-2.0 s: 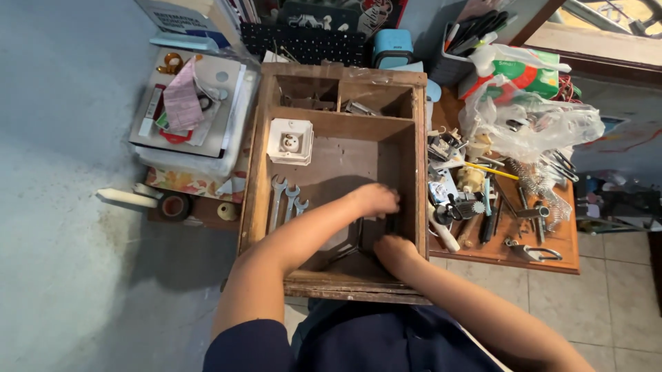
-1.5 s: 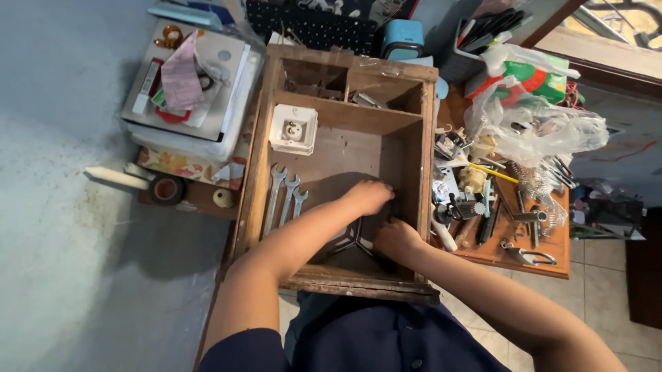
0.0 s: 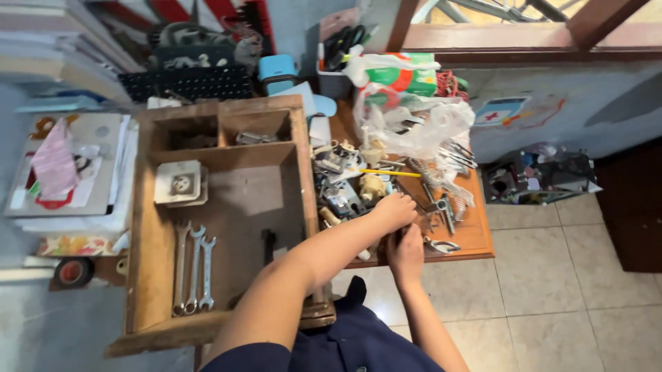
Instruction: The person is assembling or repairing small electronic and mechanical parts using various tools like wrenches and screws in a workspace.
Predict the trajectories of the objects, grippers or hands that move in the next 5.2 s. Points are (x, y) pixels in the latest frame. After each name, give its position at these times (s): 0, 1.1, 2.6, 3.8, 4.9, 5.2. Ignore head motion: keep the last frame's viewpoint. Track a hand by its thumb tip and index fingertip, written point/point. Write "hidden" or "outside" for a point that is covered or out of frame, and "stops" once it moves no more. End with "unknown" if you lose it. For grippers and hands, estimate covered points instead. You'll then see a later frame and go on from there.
black-handled screwdriver: (398, 234) (386, 216) (278, 239) (296, 236) (274, 270) (274, 270)
left hand: (404, 218)/(403, 217) (374, 203)/(377, 200) (277, 221)/(277, 223) (293, 223)/(299, 223) (297, 216)/(304, 217) (316, 219)/(324, 221)
right hand: (391, 229)/(405, 226) (382, 220)/(391, 207) (297, 275)/(291, 270) (298, 266)/(301, 266) (346, 254)/(336, 242) (373, 250)/(365, 240)

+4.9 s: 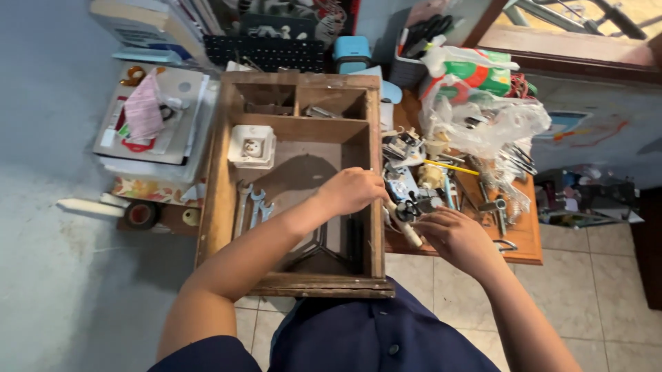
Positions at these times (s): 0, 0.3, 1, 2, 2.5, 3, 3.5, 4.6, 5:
short coiled metal spring: (488, 174) (488, 174) (488, 174) (488, 174) (488, 174) (488, 174) (488, 174) (504, 168) (498, 179)
long coiled metal spring: (517, 198) (517, 198) (517, 198) (517, 198) (517, 198) (517, 198) (498, 181) (530, 170) (533, 168)
left hand: (377, 196)/(384, 199) (394, 202)/(400, 206) (418, 211)/(425, 216) (394, 201)/(401, 206) (418, 184)/(435, 176) (431, 190)/(441, 184) (446, 189)/(456, 186) (472, 185)/(491, 157) (471, 180)/(478, 163)
right hand: (424, 238)/(416, 226) (450, 240)/(443, 228) (496, 248)/(490, 237) (449, 241)/(441, 229) (463, 190)/(461, 184) (504, 190)/(505, 174) (480, 193)/(488, 174) (509, 185)/(512, 168) (505, 198)/(505, 179)

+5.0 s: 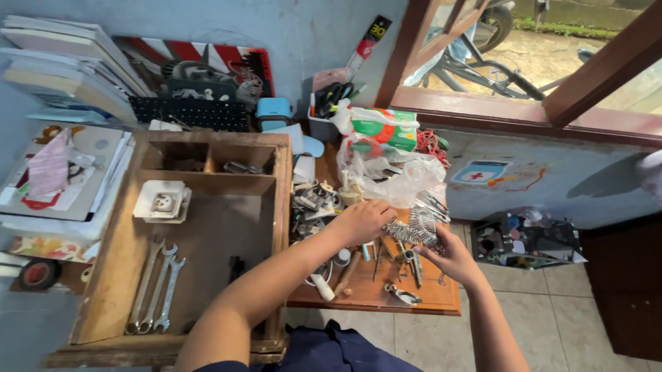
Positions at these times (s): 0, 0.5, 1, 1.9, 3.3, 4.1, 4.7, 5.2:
short coiled metal spring: (403, 231) (315, 237) (228, 251) (208, 291) (180, 324) stops
long coiled metal spring: (425, 222) (347, 229) (321, 221) (115, 288) outside (35, 311) (53, 293) (57, 301)
left hand: (387, 231)/(391, 214) (298, 238)/(304, 222) (222, 262)/(222, 239) (213, 308)/(205, 281) (184, 293)/(199, 261) (189, 297)/(204, 295) (170, 302)/(187, 286) (184, 305)/(193, 291)
right hand: (415, 250)/(416, 230) (387, 227)/(384, 227) (386, 215)/(381, 217) (245, 264)/(260, 266) (218, 299)/(227, 281) (203, 311)/(197, 285) (207, 322)/(225, 294) (203, 310)/(227, 297)

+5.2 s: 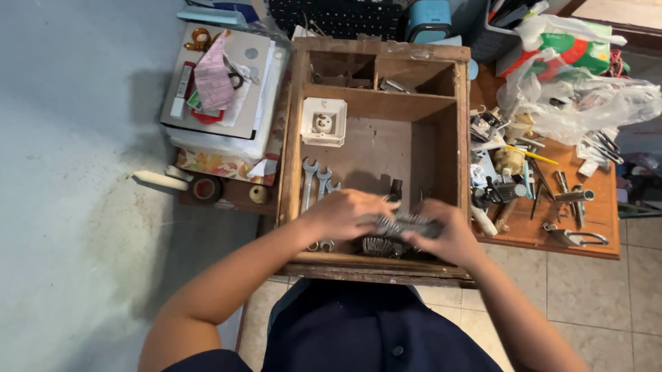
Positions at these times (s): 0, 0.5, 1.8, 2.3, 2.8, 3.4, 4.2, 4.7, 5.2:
long coiled metal spring: (403, 224) (378, 245) (402, 196) (390, 196) (386, 207) (385, 191) (388, 169) (408, 156) (414, 146)
left hand: (383, 232)/(392, 218) (371, 253)/(371, 240) (381, 203)/(384, 190) (401, 204)/(409, 196) (390, 214)/(399, 202) (381, 181)/(384, 176) (376, 165)/(372, 157) (387, 164)/(387, 155) (385, 170)/(389, 156)
right hand: (406, 237)/(418, 227) (387, 242)/(383, 239) (416, 208)/(421, 194) (384, 227)/(379, 177) (380, 238)/(371, 211) (389, 208)/(378, 196) (414, 176)/(413, 168) (377, 198)/(375, 181) (391, 183)/(385, 179)

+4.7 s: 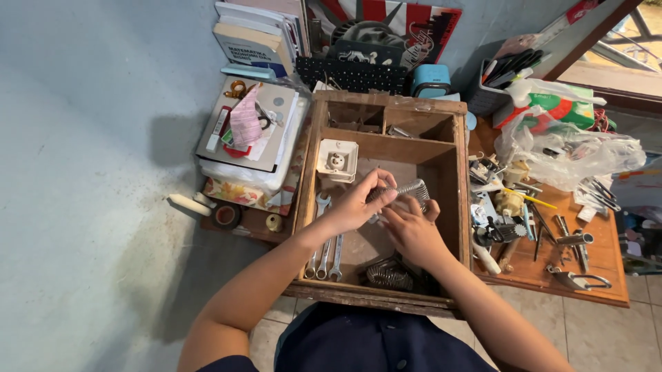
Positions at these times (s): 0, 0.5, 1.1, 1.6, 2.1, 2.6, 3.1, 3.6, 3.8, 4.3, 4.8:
long coiled metal spring: (412, 189) (418, 181) (420, 190) (375, 218) (345, 220) (352, 216) (389, 203) (395, 193) (397, 205) (398, 220) (396, 224)
thin bent wire: hidden hidden hidden (396, 214) (411, 186) (385, 213) stops
left hand: (394, 195)/(393, 188) (391, 200)/(395, 189) (398, 200)/(402, 189) (382, 221)/(380, 211) (351, 212)/(366, 205) (347, 203)/(354, 202) (381, 207)/(393, 197) (377, 194)/(385, 186) (387, 204)/(400, 198) (386, 228)/(409, 200) (392, 241)/(368, 221)
right hand: (384, 228)/(383, 212) (398, 214)/(392, 210) (395, 217)/(391, 209) (407, 212)/(402, 219) (428, 186)/(430, 188) (416, 204)/(419, 203) (396, 203)/(388, 200) (399, 210)/(401, 197) (386, 245)/(397, 197) (401, 231)/(418, 227) (395, 250)/(411, 229)

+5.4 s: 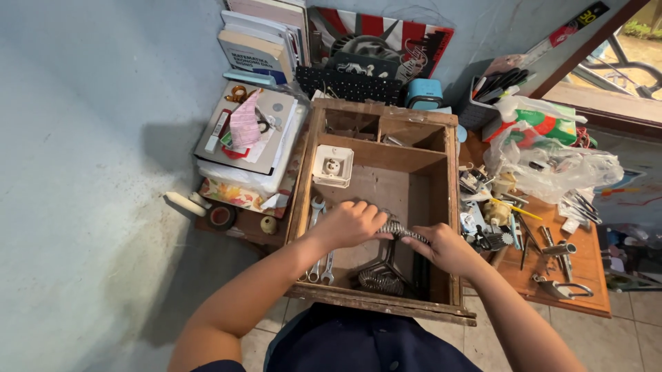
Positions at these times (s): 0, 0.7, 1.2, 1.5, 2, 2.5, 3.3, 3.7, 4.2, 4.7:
short coiled metal spring: (380, 280) (380, 280) (385, 276) (387, 273) (391, 270) (404, 229) (414, 141) stops
long coiled metal spring: (400, 230) (392, 235) (381, 271) (377, 274) (388, 259) (399, 220) (413, 139) (413, 136) (417, 141) (423, 136)
left hand: (390, 237)/(368, 221) (385, 241)/(372, 231) (373, 281)/(371, 267) (367, 290)/(374, 266) (378, 283)/(389, 251) (388, 241)/(397, 215) (410, 150)/(415, 128) (420, 147)/(417, 121) (408, 141)/(405, 136) (409, 132)/(399, 123)
right hand: (404, 242)/(410, 242) (400, 253)/(403, 236) (396, 289)/(392, 272) (399, 289)/(402, 282) (403, 285)/(408, 270) (405, 238)/(413, 220) (418, 149)/(423, 136) (426, 146)/(423, 128) (424, 153)/(421, 129) (447, 157)/(446, 150)

